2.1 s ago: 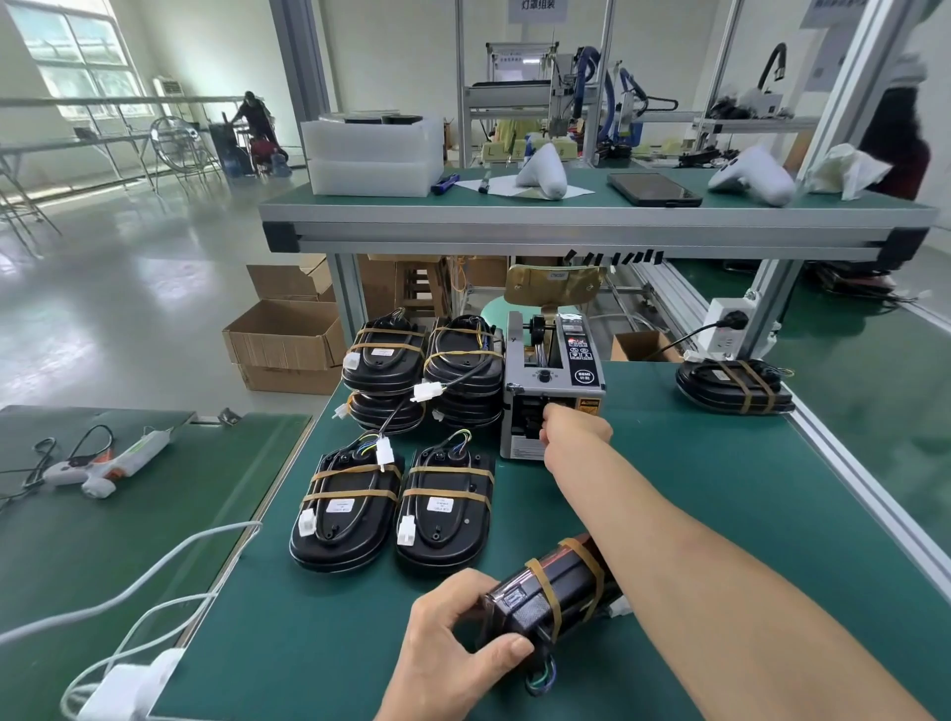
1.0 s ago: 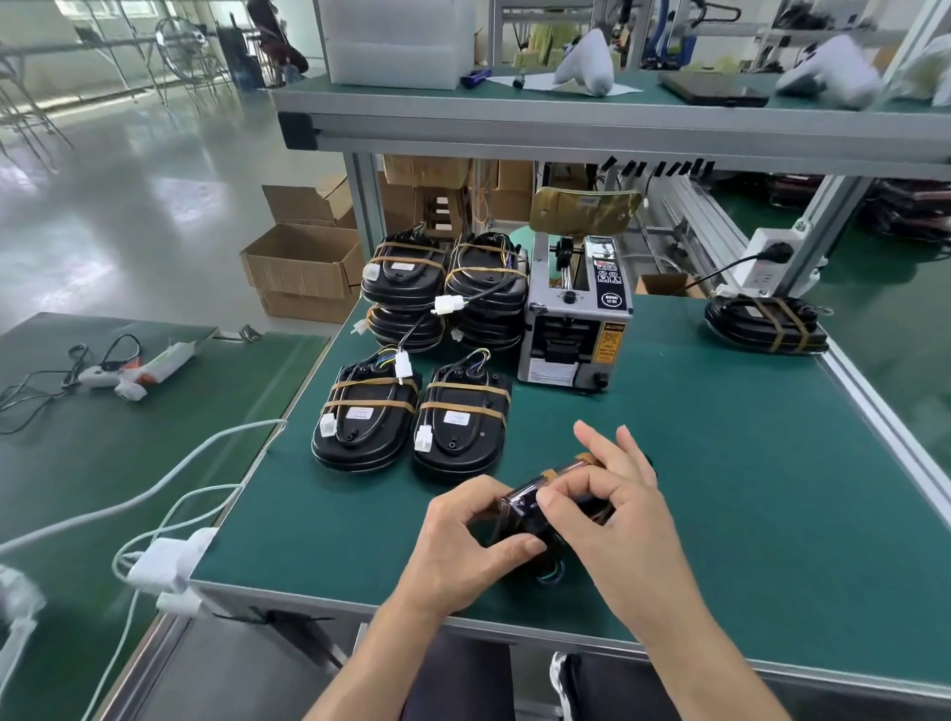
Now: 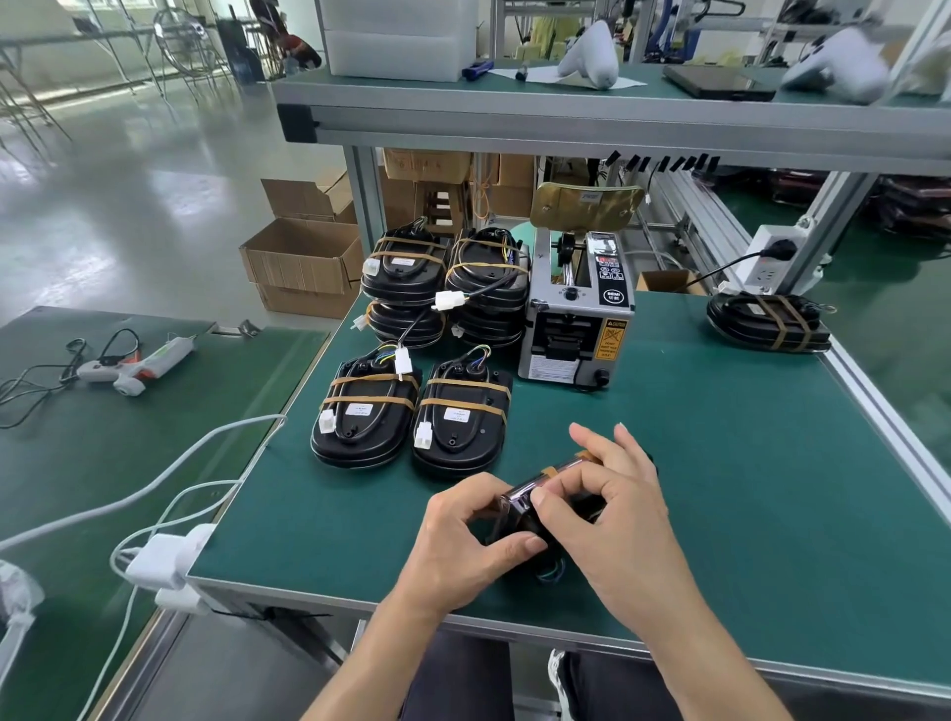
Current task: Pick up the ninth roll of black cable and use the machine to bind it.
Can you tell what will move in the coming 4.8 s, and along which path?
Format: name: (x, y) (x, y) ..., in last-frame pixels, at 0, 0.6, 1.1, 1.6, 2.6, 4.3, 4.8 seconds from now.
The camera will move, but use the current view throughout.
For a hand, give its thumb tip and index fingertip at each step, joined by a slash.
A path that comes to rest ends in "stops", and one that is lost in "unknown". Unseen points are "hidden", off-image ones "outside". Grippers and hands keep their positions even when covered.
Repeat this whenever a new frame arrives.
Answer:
right hand: (538, 493)/(541, 511) (537, 496)/(548, 519) (534, 497)/(548, 518) (532, 494)/(551, 510) (543, 481)/(558, 485) (566, 336)/(581, 338) unknown

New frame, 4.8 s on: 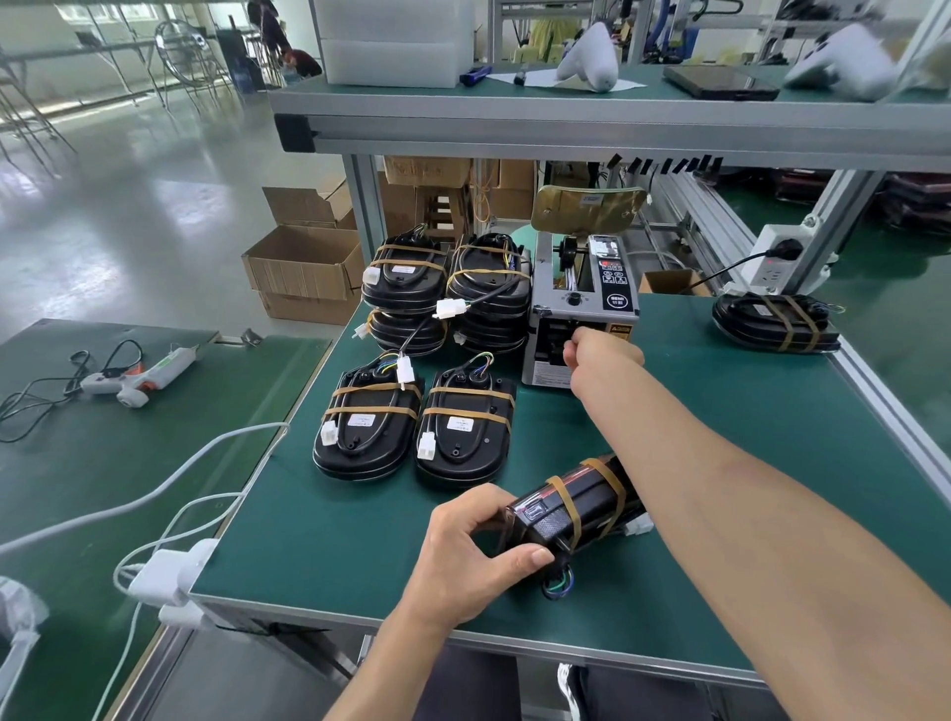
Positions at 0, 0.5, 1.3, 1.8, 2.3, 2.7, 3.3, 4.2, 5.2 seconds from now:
black oval unit with cable and tan bands: (575, 510) (577, 509) (582, 505) (582, 506) (581, 505) (582, 505) (581, 505) (582, 506) (590, 488)

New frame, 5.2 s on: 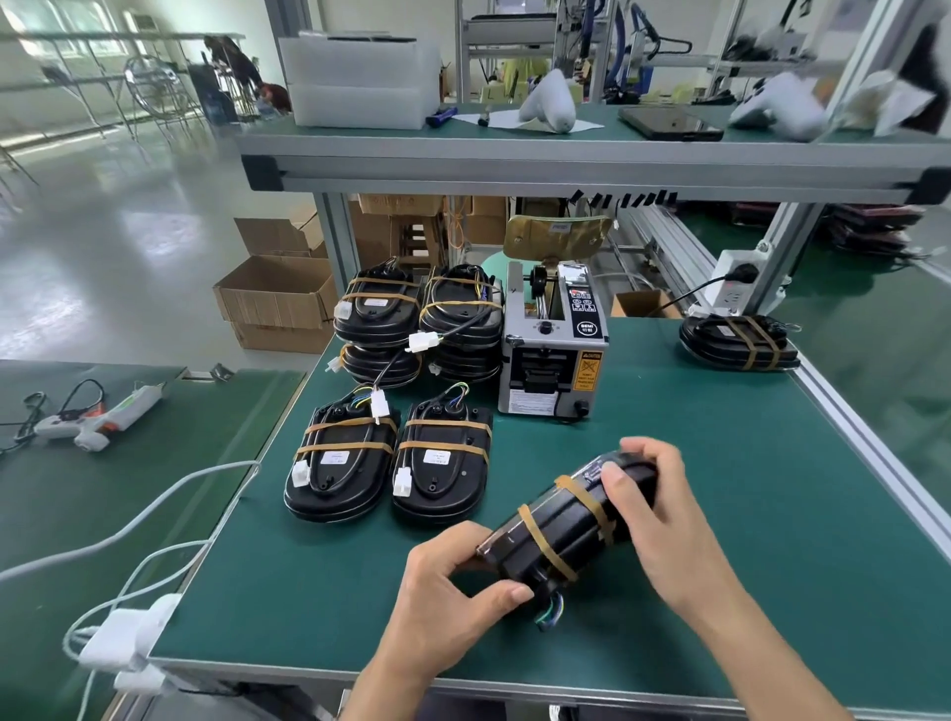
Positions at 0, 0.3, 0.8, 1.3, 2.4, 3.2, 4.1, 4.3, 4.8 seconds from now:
black oval unit with cable and tan bands: (568, 520) (548, 524) (544, 541) (549, 540) (551, 545) (550, 540) (545, 543) stops
left hand: (532, 570)/(512, 554) (539, 580)/(514, 512) (531, 582)/(509, 555) stops
right hand: (612, 471)/(617, 450) (532, 501)/(571, 437) (609, 385)/(604, 373) (556, 378)/(551, 378) (550, 367)/(556, 371) (548, 382)/(552, 385) (589, 491)/(588, 502) (586, 489)/(584, 501) (585, 490)/(581, 496)

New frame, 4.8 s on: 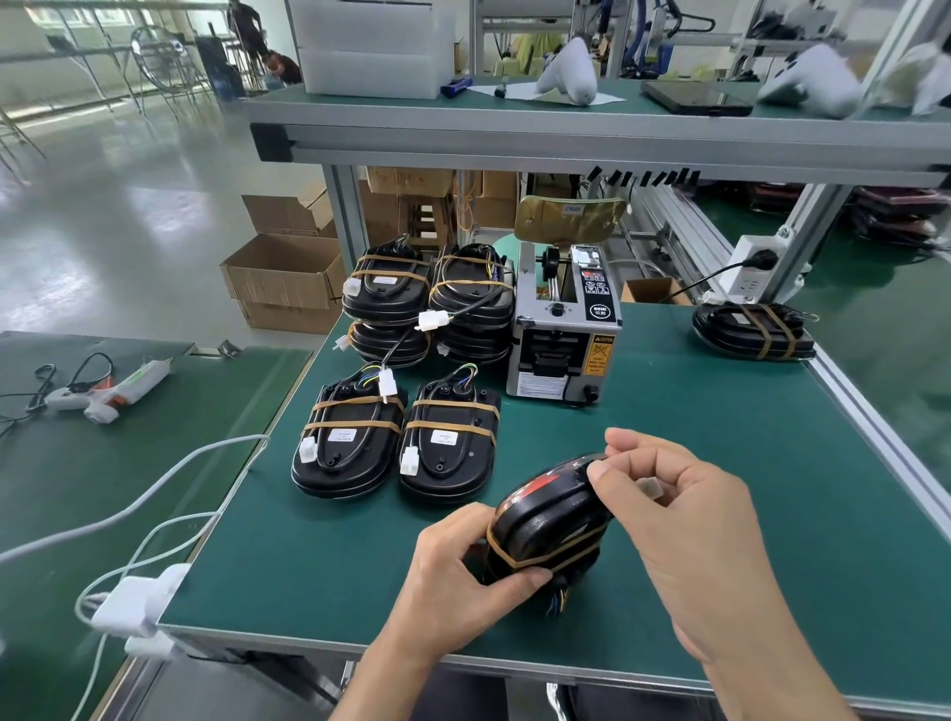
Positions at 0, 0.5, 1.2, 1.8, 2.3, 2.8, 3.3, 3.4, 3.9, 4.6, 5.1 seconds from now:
left hand: (539, 562)/(520, 540) (541, 566)/(521, 543) (540, 564)/(520, 541) (539, 566)/(520, 541) (540, 563)/(521, 539) (538, 557)/(515, 540) (541, 555)/(524, 520) (549, 553)/(531, 506) (522, 558)/(523, 507) (531, 576)/(521, 537) (560, 590)/(529, 527)
right hand: (596, 472)/(592, 478) (593, 475)/(594, 478) (589, 476)/(596, 473) (578, 469)/(596, 433) (590, 470)/(578, 451) (626, 436)/(614, 418) (584, 456)/(557, 437) (574, 456)/(551, 434) (483, 536)/(495, 503) (470, 597)/(483, 514) (578, 362)/(564, 375)

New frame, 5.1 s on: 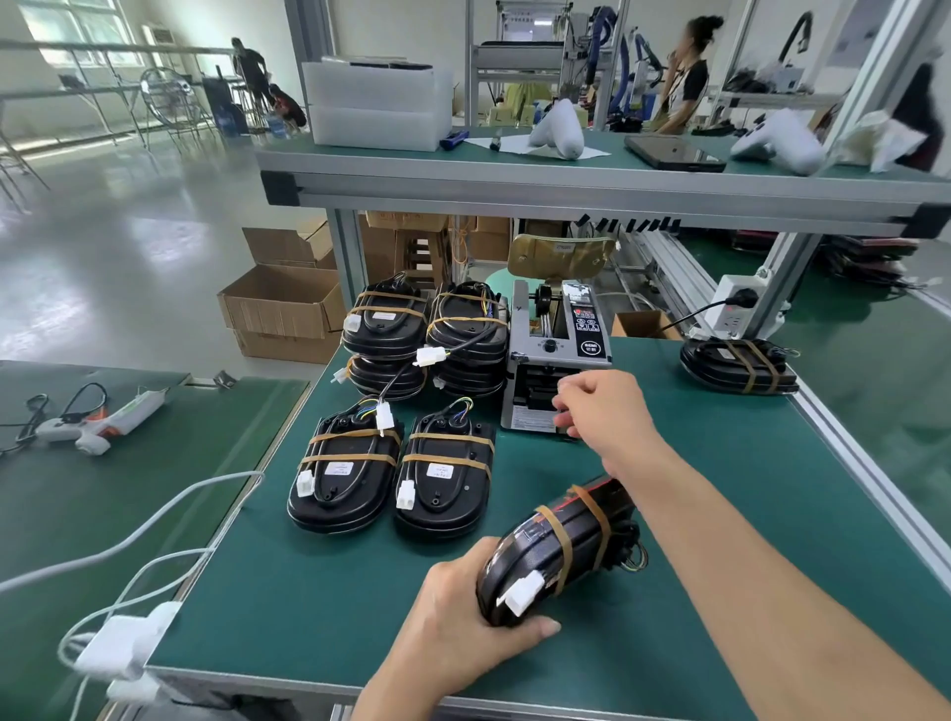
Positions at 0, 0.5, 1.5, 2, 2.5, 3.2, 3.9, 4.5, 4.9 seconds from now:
black oval unit with cable and tan bands: (559, 547) (551, 552) (547, 551) (548, 554) (548, 554) (543, 561) stops
right hand: (571, 397)/(557, 409) (560, 403)/(556, 395) (545, 392)/(566, 393) (541, 386)/(566, 390) (551, 450)/(548, 453) (544, 532)/(534, 531) (544, 536)/(547, 558) stops

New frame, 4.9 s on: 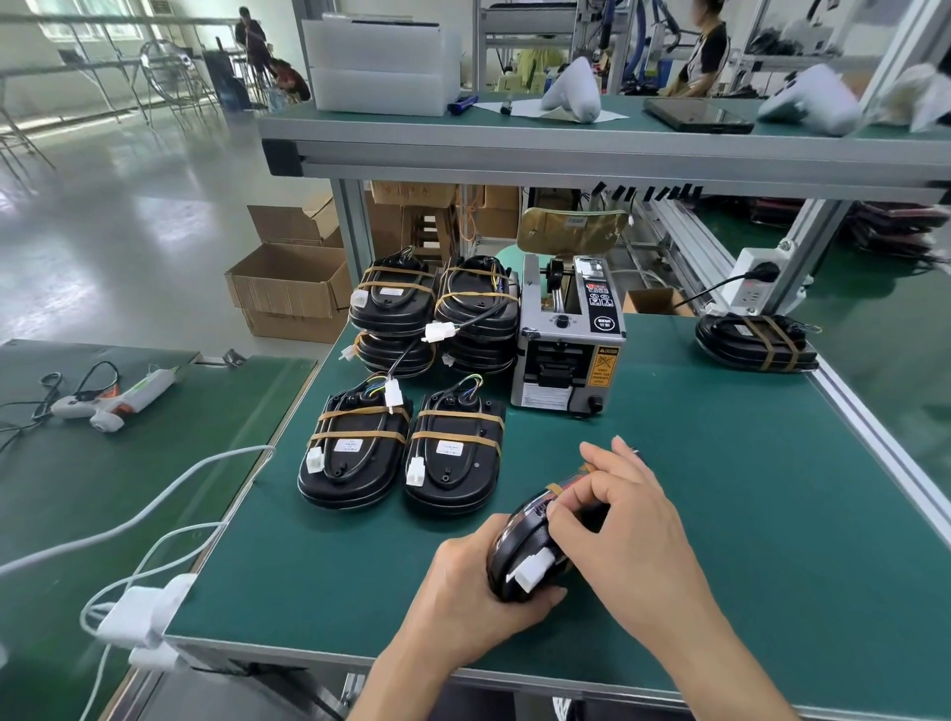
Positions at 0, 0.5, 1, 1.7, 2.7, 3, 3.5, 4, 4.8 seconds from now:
black oval unit with cable and tan bands: (551, 535) (551, 535) (552, 536) (553, 537) (551, 538) (553, 538) (570, 530) stops
right hand: (556, 507)/(558, 531) (557, 508)/(560, 528) (557, 508)/(560, 527) (556, 510)/(569, 520) (556, 495)/(564, 492) (535, 507)/(565, 483) (586, 392)/(579, 398) (574, 371)/(577, 364) (558, 360)/(576, 368)

